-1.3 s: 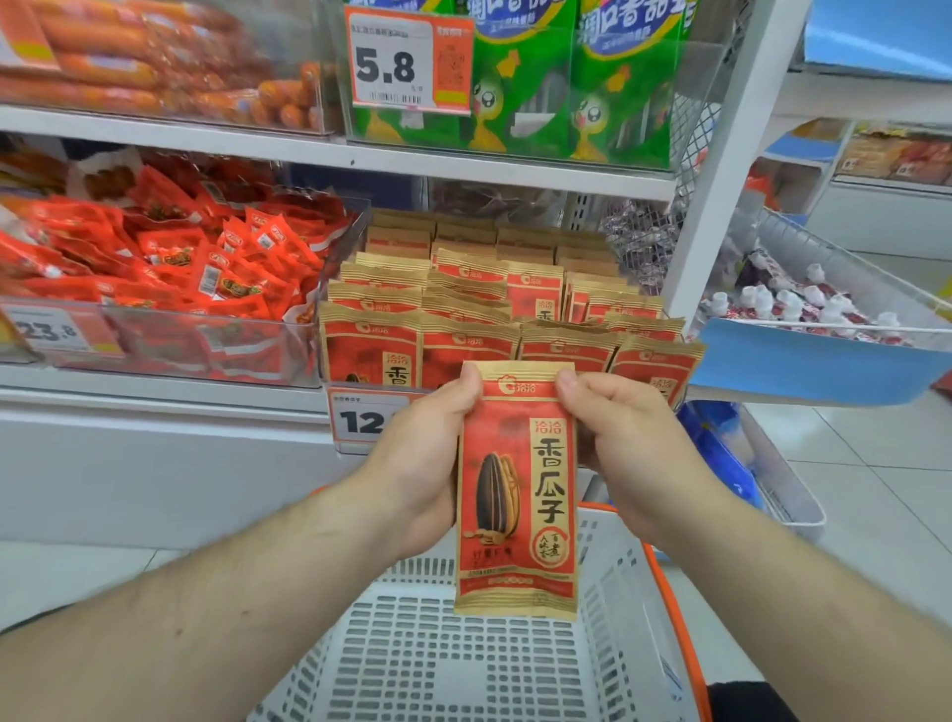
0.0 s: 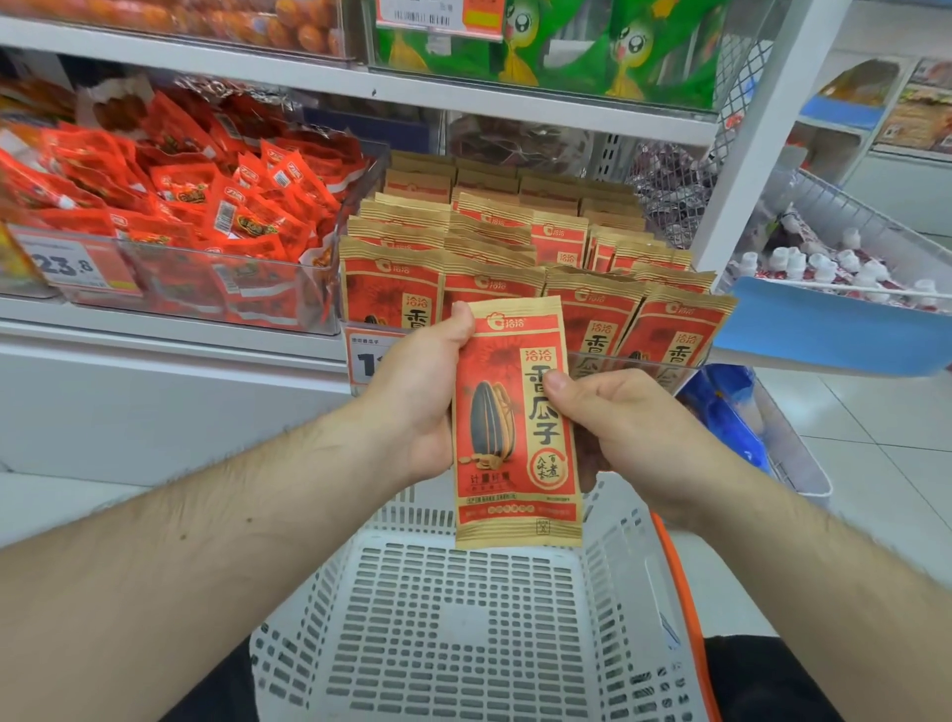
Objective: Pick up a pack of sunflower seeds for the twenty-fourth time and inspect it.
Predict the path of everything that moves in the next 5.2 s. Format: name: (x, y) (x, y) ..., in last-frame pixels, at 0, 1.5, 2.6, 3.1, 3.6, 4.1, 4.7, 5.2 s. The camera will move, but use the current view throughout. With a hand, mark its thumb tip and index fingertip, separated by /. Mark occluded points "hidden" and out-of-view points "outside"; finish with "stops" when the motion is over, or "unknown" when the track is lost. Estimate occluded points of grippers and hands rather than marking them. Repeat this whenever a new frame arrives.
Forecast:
red and tan sunflower seed pack: (515, 423) (489, 414) (523, 461) (510, 436) (504, 420) (494, 428) (526, 412) (530, 431)
left hand: (464, 304)/(519, 338) (468, 322)/(513, 351) (538, 358)/(570, 439) (504, 329)/(523, 383) (485, 318)/(507, 368) (474, 318)/(530, 347) (485, 317)/(531, 329) (497, 330)/(550, 351)
right hand: (538, 376)/(531, 452) (507, 436)/(511, 456) (545, 382)/(539, 422) (526, 418)/(547, 456) (524, 500)/(548, 520) (521, 458)/(553, 475) (524, 409)/(527, 423) (579, 346)/(552, 408)

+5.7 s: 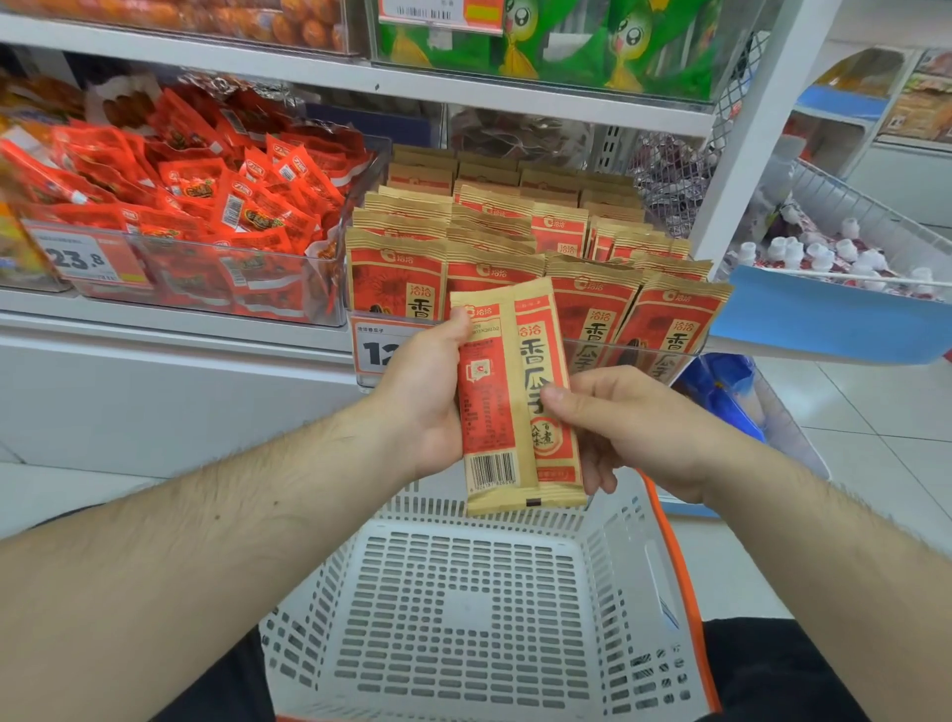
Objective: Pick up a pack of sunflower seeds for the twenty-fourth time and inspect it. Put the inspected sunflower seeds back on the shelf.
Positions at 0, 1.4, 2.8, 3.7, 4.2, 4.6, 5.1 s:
red and tan sunflower seed pack: (516, 396) (517, 442) (495, 389) (521, 384) (549, 351) (597, 280) (662, 139)
left hand: (460, 309)/(517, 339) (546, 332)/(573, 435) (478, 289)/(505, 348) (478, 287)/(545, 312) (517, 313)/(542, 330) (563, 271)/(563, 268) (596, 272)/(596, 226)
right hand: (538, 393)/(535, 444) (540, 369)/(535, 408) (521, 480)/(524, 491) (520, 407)/(527, 396) (565, 352)/(558, 355) (623, 261)/(620, 264) (698, 136)/(684, 143)

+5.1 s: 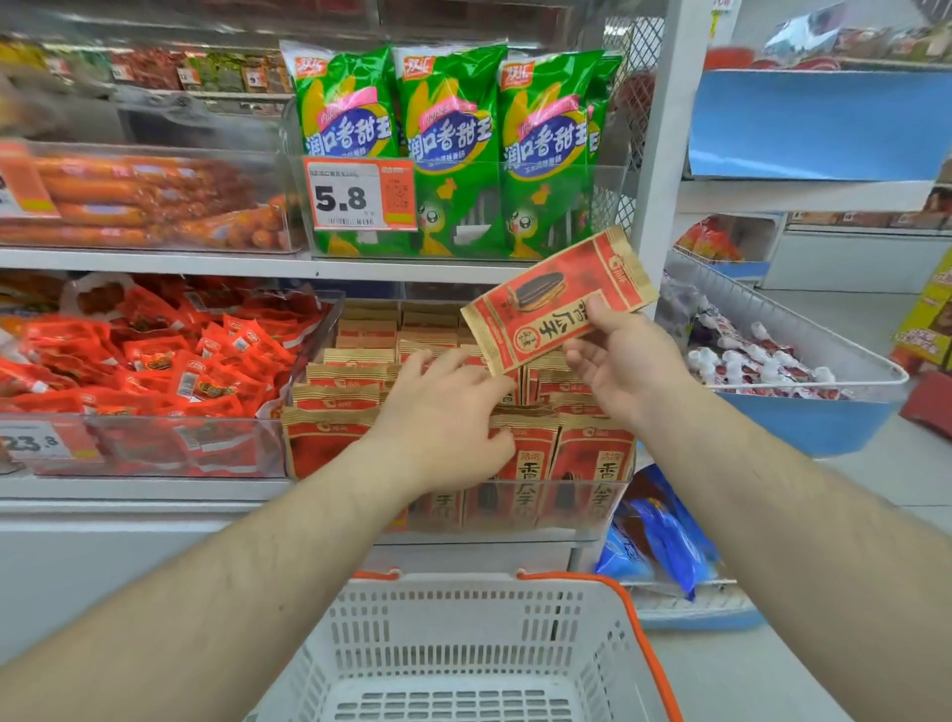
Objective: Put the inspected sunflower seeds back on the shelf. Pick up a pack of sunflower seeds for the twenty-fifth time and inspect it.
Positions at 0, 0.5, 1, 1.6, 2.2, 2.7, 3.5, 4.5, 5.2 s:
red and tan sunflower seed pack: (558, 301) (507, 361) (491, 371) (494, 385) (510, 398) (534, 326) (475, 530) (447, 581) (431, 571)
left hand: (514, 423)/(515, 376) (502, 427)/(507, 399) (503, 430)/(501, 405) (502, 429)/(501, 409) (482, 446)/(489, 424) (482, 463)/(488, 423) (427, 407)/(455, 446) (403, 460)/(454, 472) (383, 462)/(427, 489)
right hand: (585, 298)/(577, 302) (520, 358)/(518, 359) (515, 351)/(519, 347) (505, 385)/(512, 380) (491, 386)/(502, 387) (585, 286)/(575, 294) (491, 427)/(487, 436) (476, 499)/(472, 551) (458, 555)/(462, 609)

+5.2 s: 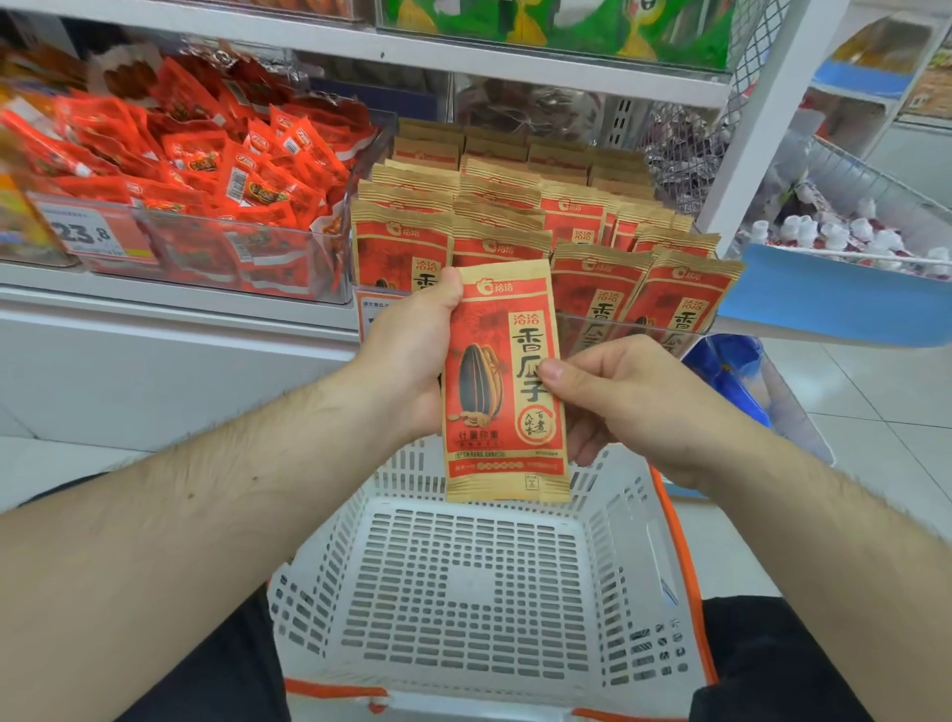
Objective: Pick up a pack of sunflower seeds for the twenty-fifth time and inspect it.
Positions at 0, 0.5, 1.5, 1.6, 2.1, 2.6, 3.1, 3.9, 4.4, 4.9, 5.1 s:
red and tan sunflower seed pack: (503, 381) (498, 390) (504, 438) (514, 447) (529, 442) (512, 402) (506, 388) (515, 382) (530, 402) (516, 395) (511, 393)
left hand: (460, 269)/(503, 304) (455, 278)/(495, 314) (511, 328)/(547, 387) (528, 334)/(567, 395) (545, 308)/(584, 412) (502, 282)/(538, 349) (490, 263)/(506, 329) (458, 265)/(532, 298) (498, 299)/(548, 314) (472, 297)/(511, 317) (462, 301)/(507, 324)
right hand: (536, 367)/(531, 418) (535, 431)/(522, 421) (535, 351)/(538, 400) (551, 345)/(545, 390) (552, 343)/(537, 383) (508, 421)/(554, 437) (518, 439)/(529, 471) (496, 400)/(517, 386) (587, 303)/(561, 360) (551, 346)/(540, 408) (544, 365)/(535, 431)

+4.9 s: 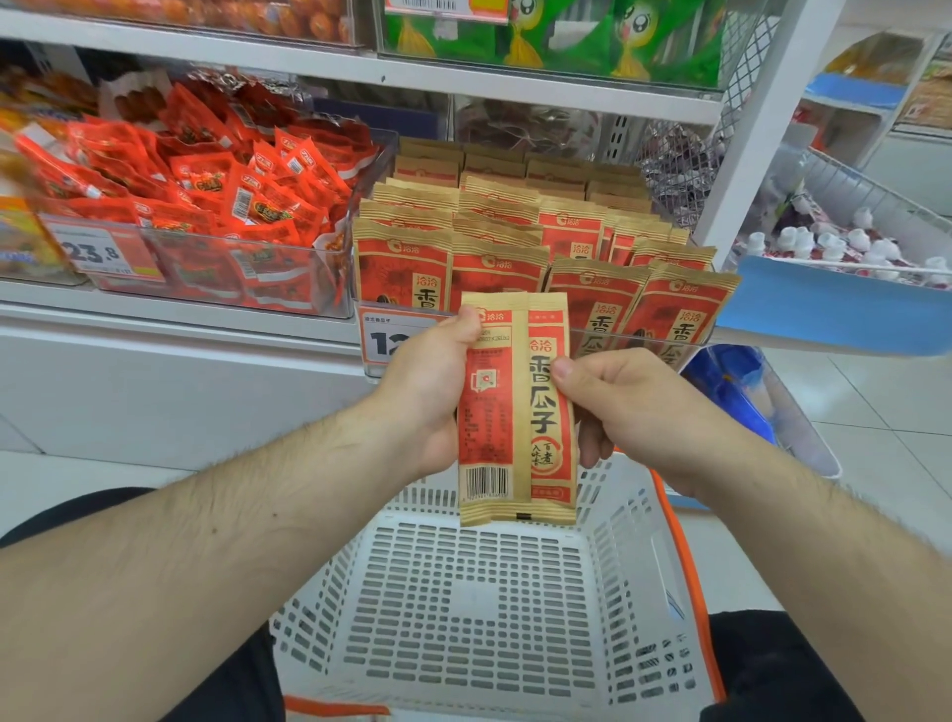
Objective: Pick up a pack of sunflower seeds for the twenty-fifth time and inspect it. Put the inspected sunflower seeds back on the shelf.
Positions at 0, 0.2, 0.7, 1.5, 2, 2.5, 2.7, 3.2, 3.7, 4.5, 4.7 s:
red and tan sunflower seed pack: (516, 408) (511, 405) (508, 411) (524, 433) (528, 440) (511, 399) (510, 398) (504, 405) (631, 231) (590, 229) (578, 234)
left hand: (471, 312)/(511, 331) (462, 315)/(506, 338) (454, 325)/(497, 349) (535, 333)/(583, 398) (538, 322)/(562, 435) (493, 288)/(540, 342) (493, 286)/(536, 343) (481, 281)/(560, 329) (593, 237)/(599, 228) (577, 274)/(585, 273) (575, 275)/(579, 276)
right hand: (550, 359)/(540, 421) (542, 378)/(535, 444) (542, 458)/(524, 439) (554, 364)/(550, 402) (545, 376)/(536, 406) (518, 469)/(539, 490) (524, 466)/(533, 493) (517, 425)/(522, 399) (636, 249)/(642, 237) (601, 212)/(602, 186) (600, 211)/(594, 209)

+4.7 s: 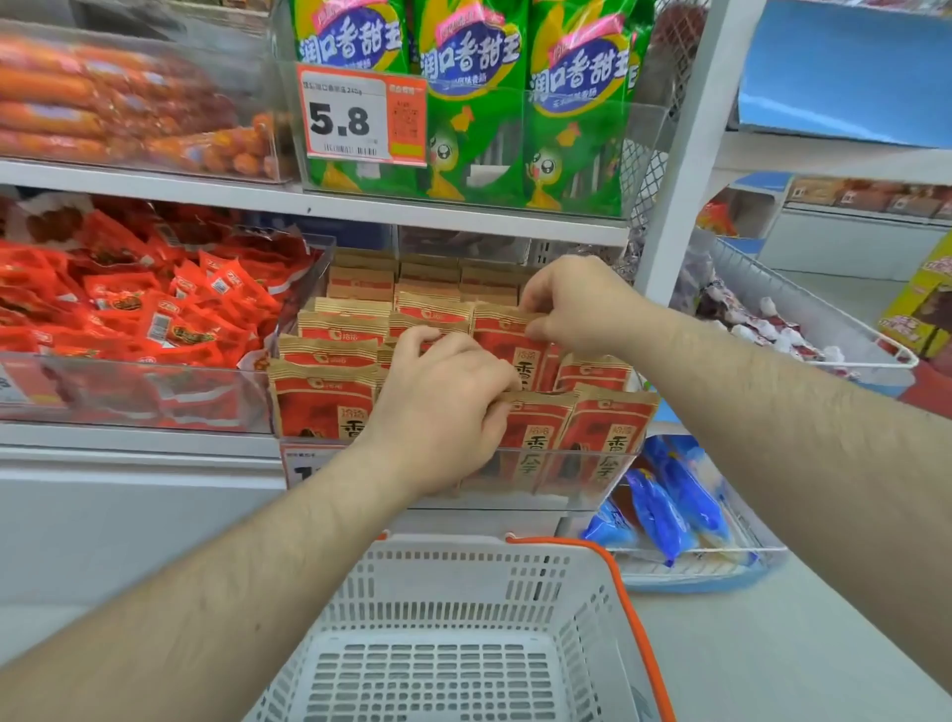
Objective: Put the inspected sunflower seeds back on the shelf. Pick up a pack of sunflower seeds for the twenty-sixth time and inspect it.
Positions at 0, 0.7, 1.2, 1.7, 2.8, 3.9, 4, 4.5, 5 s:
red and tan sunflower seed pack: (507, 351) (517, 346) (563, 357) (468, 547) (444, 555) (456, 605) (453, 604) (437, 560) (432, 554)
left hand: (504, 401)/(508, 400) (479, 422)/(482, 399) (429, 367)/(449, 364) (438, 416)/(484, 434) (395, 422)/(444, 447) (503, 488)/(506, 587) (486, 482)/(500, 586) (437, 436)/(456, 487) (407, 438)/(462, 454)
right hand: (527, 329)/(521, 330) (534, 317)/(545, 325) (615, 293)/(615, 306) (481, 440)/(489, 451) (471, 531)/(466, 575) (476, 500)/(474, 549) (474, 502)/(469, 548) (433, 676)/(491, 683) (437, 559)/(499, 588)

